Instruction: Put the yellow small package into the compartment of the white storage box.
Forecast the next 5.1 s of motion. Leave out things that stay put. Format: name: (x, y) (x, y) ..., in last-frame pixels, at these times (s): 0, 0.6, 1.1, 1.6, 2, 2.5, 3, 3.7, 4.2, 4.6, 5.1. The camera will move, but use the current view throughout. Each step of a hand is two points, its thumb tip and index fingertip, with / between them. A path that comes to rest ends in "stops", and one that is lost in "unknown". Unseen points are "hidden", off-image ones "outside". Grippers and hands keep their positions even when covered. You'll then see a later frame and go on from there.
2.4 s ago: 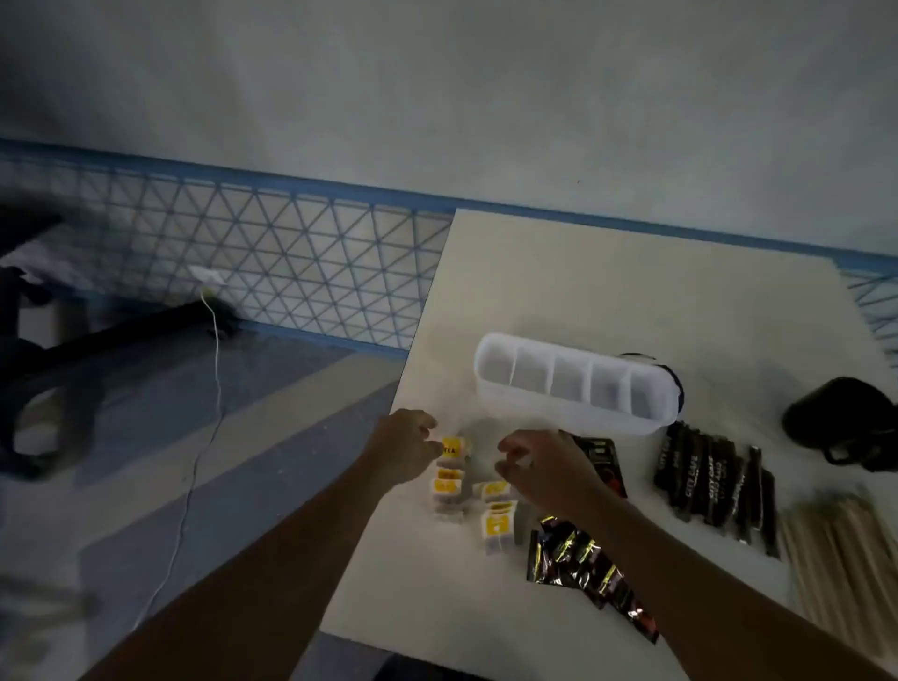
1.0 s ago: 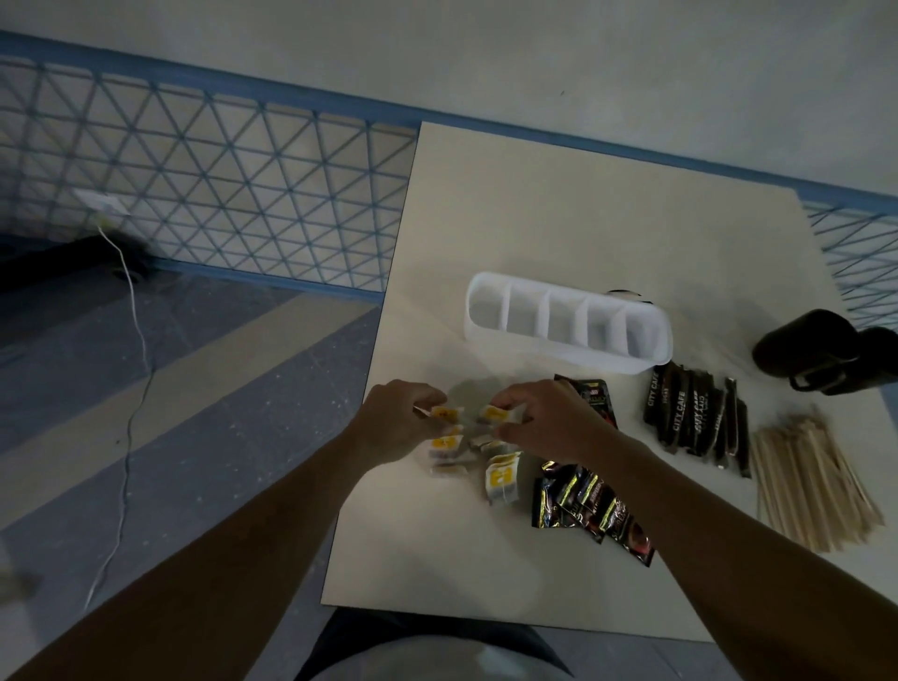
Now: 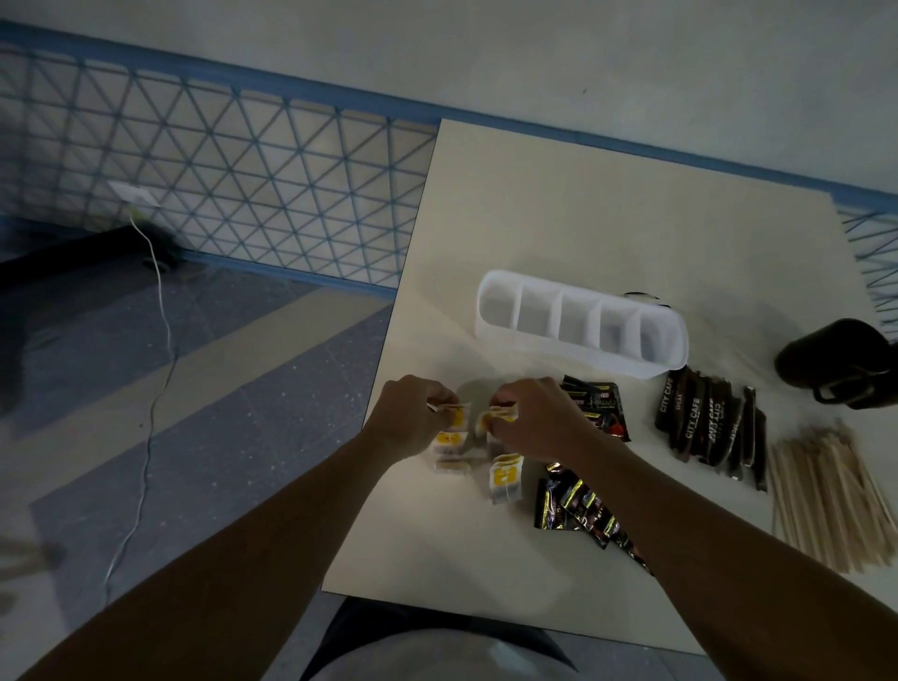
yellow-tagged tea bags: (452, 417) (455, 401) (484, 305) (505, 297) (506, 312) (505, 310) (505, 304) (509, 305) (503, 302) stops
yellow-tagged tea bags: (498, 416) (494, 396) (541, 315) (534, 306) (528, 320) (531, 316) (533, 315) (531, 313) stops
left hand: (457, 412)/(455, 401) (456, 388)/(451, 388) (485, 288)/(486, 290) (497, 283)/(504, 282) (497, 296)/(510, 290) (497, 288)/(510, 286) (519, 282)/(509, 278) (508, 287)/(513, 286) (510, 295)/(514, 281) (493, 333)/(491, 332) (470, 444)/(461, 410)
right hand: (490, 422)/(493, 412) (499, 390)/(493, 395) (551, 301)/(545, 302) (555, 298)/(532, 295) (551, 305)/(530, 292) (558, 299)/(539, 297) (553, 302)/(542, 291) (543, 294)/(549, 303) (547, 306)/(547, 302) (537, 340)/(527, 339) (486, 443)/(495, 388)

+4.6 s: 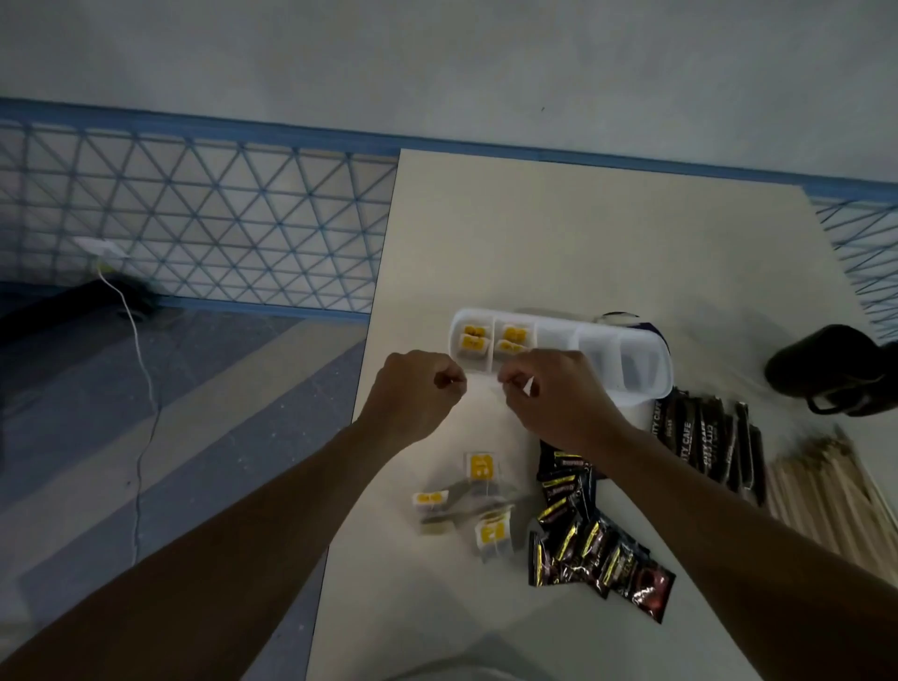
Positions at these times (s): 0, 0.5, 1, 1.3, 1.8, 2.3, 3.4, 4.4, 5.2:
yellow-tagged tea bags: (432, 503) (432, 503) (430, 502) (435, 500) (443, 499) (447, 484) (484, 344) (480, 353) (473, 345)
single yellow-tagged tea bag: (481, 472) (480, 465) (483, 470) (490, 464) (488, 494) (499, 498) hidden hidden hidden
stack of yellow-tagged tea bags: (492, 532) (492, 532) (492, 532) (492, 532) (493, 532) (488, 525) (518, 348) (506, 354) hidden
left hand: (464, 381)/(464, 379) (450, 505)/(440, 464) (446, 541)/(437, 483) (440, 498)/(438, 478) (448, 488)/(443, 476) (446, 472)/(448, 464) (470, 339)/(482, 335) (465, 344)/(479, 339) (467, 331)/(482, 328)
right hand: (511, 385)/(501, 385) (470, 495)/(476, 432) (486, 479)/(482, 469) (487, 465)/(482, 464) (500, 533)/(474, 483) (494, 503)/(487, 502) (529, 345)/(526, 342) (518, 330)/(514, 347) (471, 343)/(463, 339)

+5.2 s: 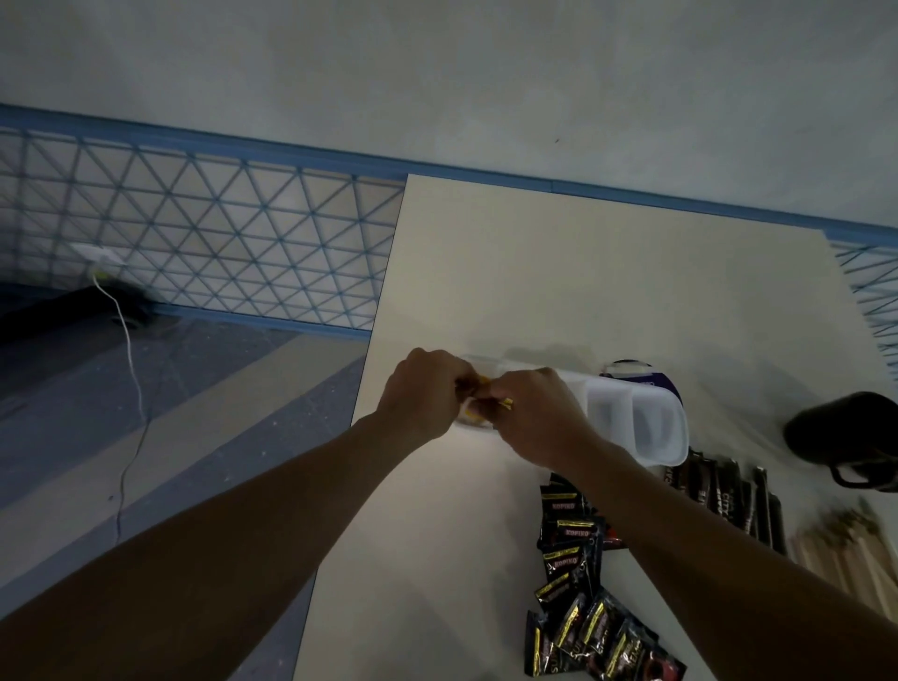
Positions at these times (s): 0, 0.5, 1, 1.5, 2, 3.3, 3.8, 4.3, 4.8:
left hand: (468, 383)/(484, 380) (450, 370)/(458, 359) (455, 383)/(461, 379) (449, 385)/(459, 381) (450, 379)/(457, 374) (455, 385)/(453, 366) (460, 367)/(462, 367) (496, 397)/(500, 398) (495, 393)/(499, 390)
right hand: (472, 399)/(463, 393) (466, 400)/(460, 398) (480, 400)/(479, 391) (482, 389)/(487, 387) (485, 396)/(484, 383) (490, 376)/(488, 367) (528, 370)/(518, 369) (525, 401)/(521, 399) (532, 389)/(530, 389)

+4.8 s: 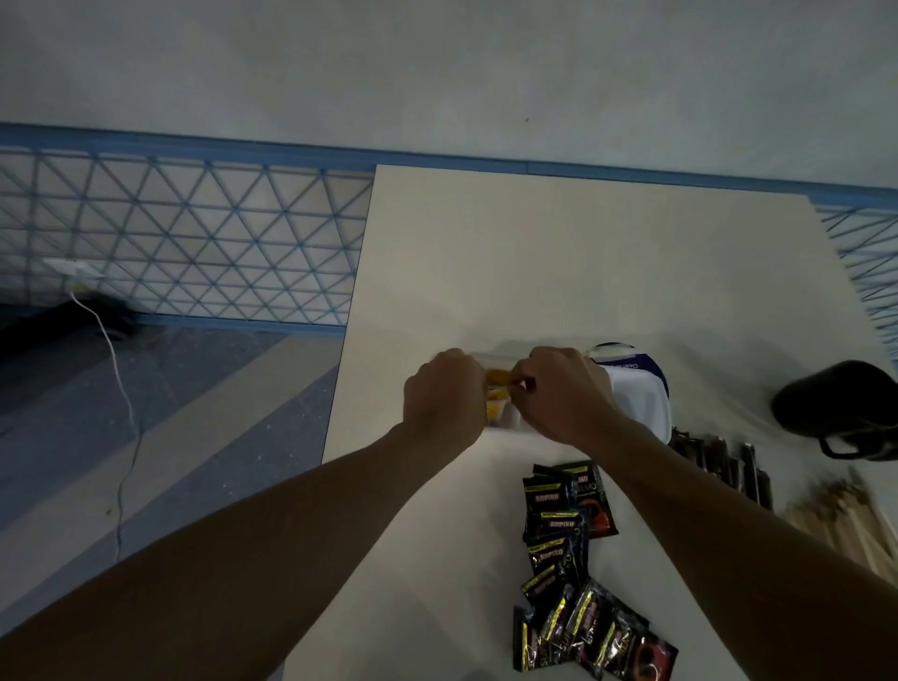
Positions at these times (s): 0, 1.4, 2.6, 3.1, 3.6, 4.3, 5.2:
left hand: (471, 387)/(476, 384) (469, 386)/(481, 380) (467, 379)/(463, 368) (470, 385)/(471, 375) (471, 384)/(467, 374) (486, 370)/(479, 367) (481, 350)/(483, 350)
right hand: (509, 380)/(507, 380) (500, 392)/(498, 377) (507, 364)/(502, 356) (513, 360)/(507, 358) (498, 366)/(506, 356) (511, 367)/(515, 367) (515, 374)/(515, 371)

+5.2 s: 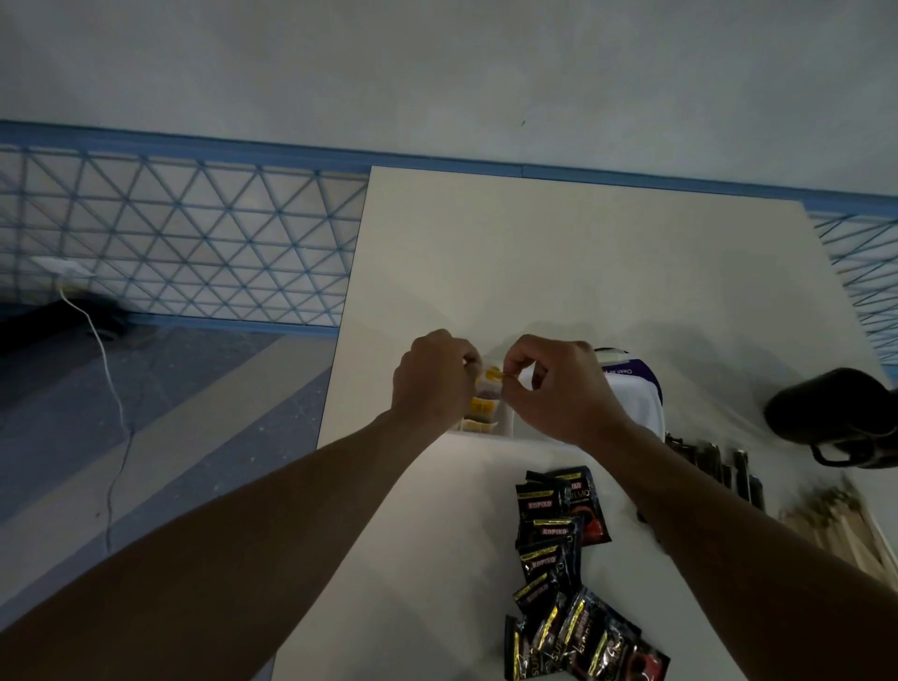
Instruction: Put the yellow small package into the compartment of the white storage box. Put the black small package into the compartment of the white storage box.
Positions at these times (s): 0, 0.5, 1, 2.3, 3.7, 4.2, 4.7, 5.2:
bunch of black coffee sachets: (578, 632) (578, 632) (578, 632) (578, 632) (577, 637) (591, 602) (560, 529) (495, 471)
left hand: (474, 355)/(477, 355) (472, 358)/(478, 357) (478, 360)/(481, 358) (527, 533)/(531, 536) (559, 644)/(555, 616) (586, 599)/(570, 577) (564, 586)/(581, 570) (485, 499)/(493, 486)
right hand: (508, 380)/(509, 378) (496, 390)/(493, 385) (499, 399)/(495, 388) (586, 551)/(577, 543) (583, 668)/(575, 584) (600, 639)/(596, 589) (579, 555)/(577, 518) (498, 515)/(495, 505)

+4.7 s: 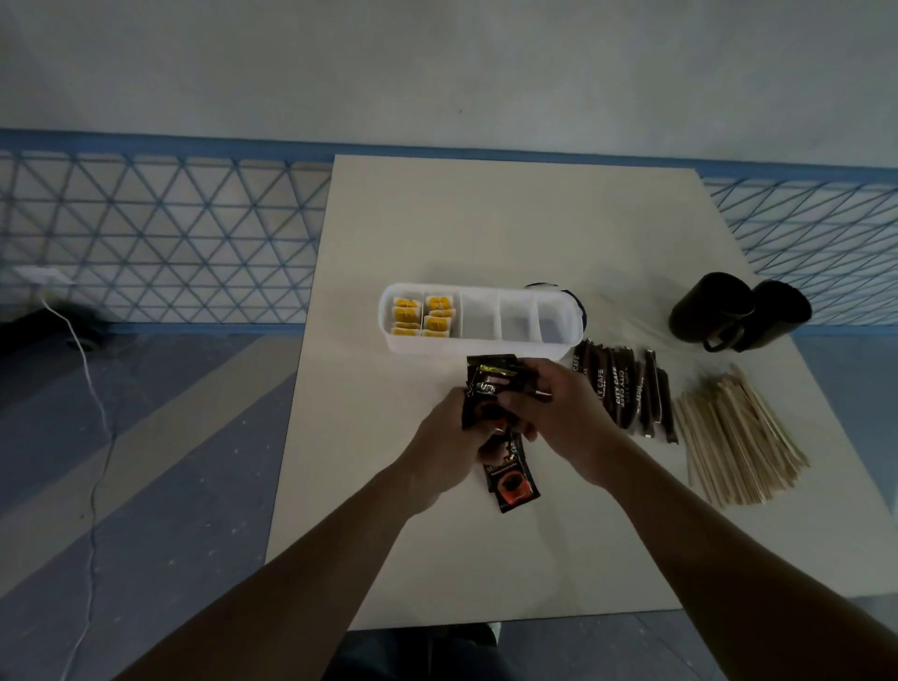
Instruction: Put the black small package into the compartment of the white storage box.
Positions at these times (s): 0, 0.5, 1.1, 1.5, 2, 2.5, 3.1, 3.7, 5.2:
bunch of black coffee sachets: (497, 393) (441, 356) (493, 301) (487, 304) (478, 310) (476, 308) stops
left hand: (496, 419)/(506, 400) (433, 363)/(440, 359) (458, 307)/(444, 277) (471, 307)/(456, 269) (468, 315)/(460, 286) (471, 304)/(463, 279) (457, 294)/(461, 287) (451, 291)/(458, 287) (491, 468)/(468, 427)
right hand: (507, 398)/(505, 374) (444, 374)/(441, 368) (494, 309)/(498, 289) (493, 306)/(489, 290) (488, 315)/(486, 302) (477, 308)/(473, 280) (473, 325)/(479, 275) (475, 322)/(476, 273) (491, 464)/(491, 405)

